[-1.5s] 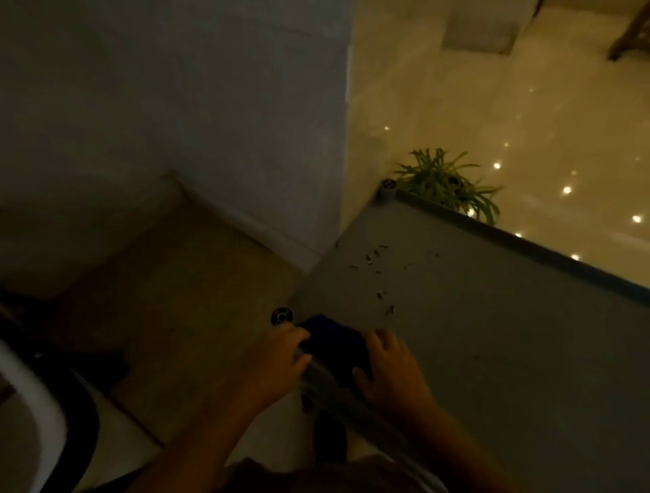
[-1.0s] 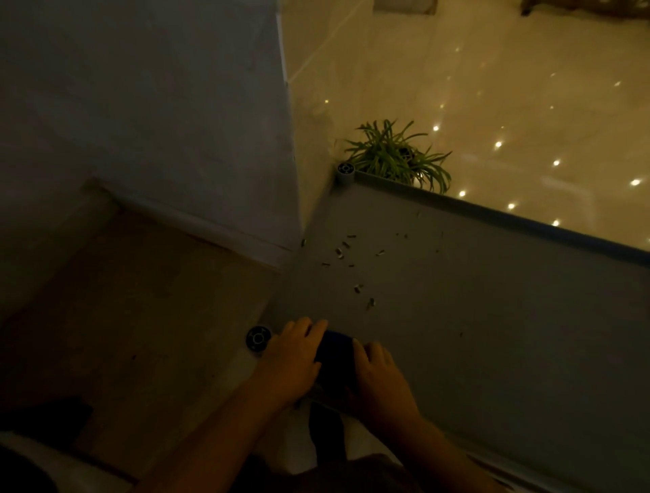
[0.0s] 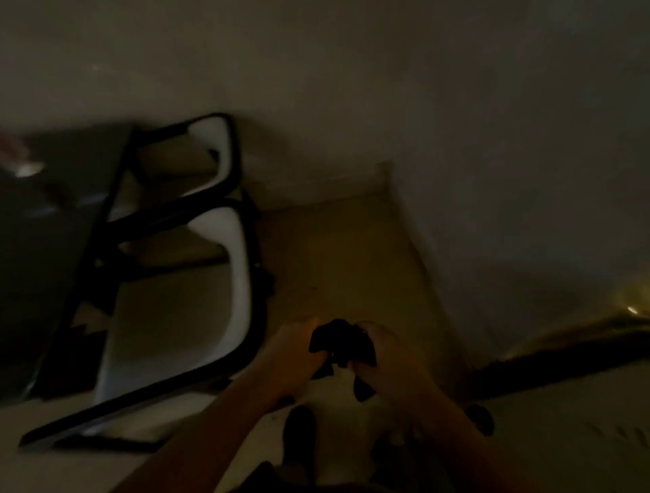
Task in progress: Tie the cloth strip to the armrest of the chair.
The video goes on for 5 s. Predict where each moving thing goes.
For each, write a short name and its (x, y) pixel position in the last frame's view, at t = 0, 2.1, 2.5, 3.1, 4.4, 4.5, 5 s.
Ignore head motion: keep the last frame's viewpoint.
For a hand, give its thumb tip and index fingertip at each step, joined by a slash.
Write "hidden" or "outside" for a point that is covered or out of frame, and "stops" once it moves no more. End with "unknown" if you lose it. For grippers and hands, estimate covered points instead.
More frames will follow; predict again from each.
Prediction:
dark blue cloth strip: (342, 344) (245, 229) (229, 198) (234, 207) (249, 320) (249, 317) (249, 244)
left hand: (325, 339)/(324, 343) (235, 225)/(234, 224) (218, 192)/(218, 191) (224, 202)/(228, 202) (244, 321)/(239, 317) (241, 317)/(238, 315) (241, 245)/(238, 247)
right hand: (348, 355)/(350, 327) (249, 229)/(255, 225) (237, 190)/(240, 188) (233, 205)/(236, 201) (250, 315)/(256, 312) (253, 311)/(258, 307) (247, 242)/(252, 240)

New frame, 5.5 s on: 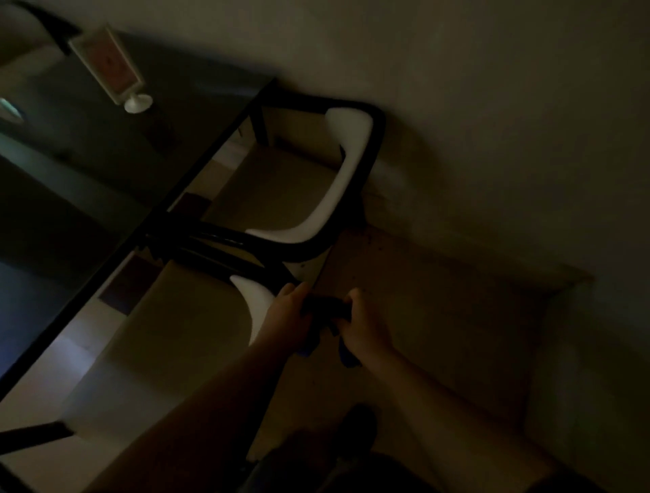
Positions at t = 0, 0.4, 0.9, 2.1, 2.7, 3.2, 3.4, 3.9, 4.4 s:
dark blue cloth strip: (326, 311) (338, 270) (331, 232) (370, 163) (388, 116) (366, 152) (353, 185) (338, 226) (366, 170)
left hand: (308, 308)/(309, 303) (325, 270)/(327, 259) (318, 222)/(316, 220) (367, 139)/(364, 137) (383, 106)/(382, 99) (353, 145)/(356, 146) (339, 176)/(341, 178) (324, 213)/(323, 215) (353, 160)/(353, 162)
right hand: (331, 311)/(341, 311) (338, 275)/(350, 271) (325, 227)/(340, 224) (378, 145)/(378, 153) (388, 115)/(394, 120) (366, 148)/(371, 151) (351, 186)/(357, 186) (336, 232)/(344, 229) (364, 170)/(372, 172)

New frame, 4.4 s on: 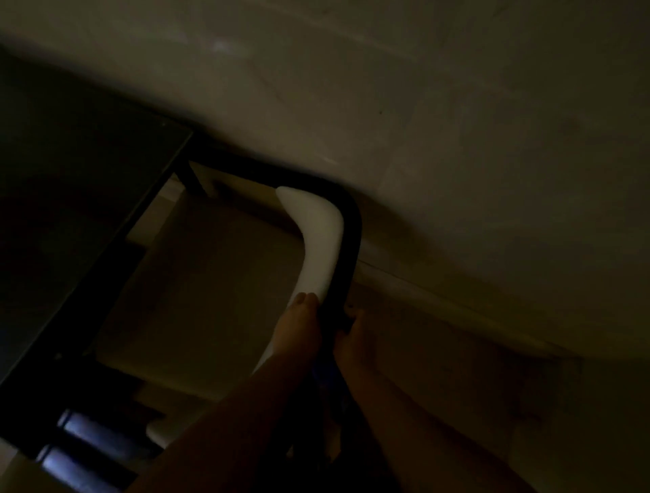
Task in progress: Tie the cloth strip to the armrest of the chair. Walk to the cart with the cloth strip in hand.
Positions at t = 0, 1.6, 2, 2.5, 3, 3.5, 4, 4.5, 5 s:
dark blue cloth strip: (333, 323) outside outside hidden hidden hidden hidden hidden hidden
left hand: (314, 313)/(314, 313) outside outside unknown
right hand: (330, 320)/(342, 318) outside outside unknown

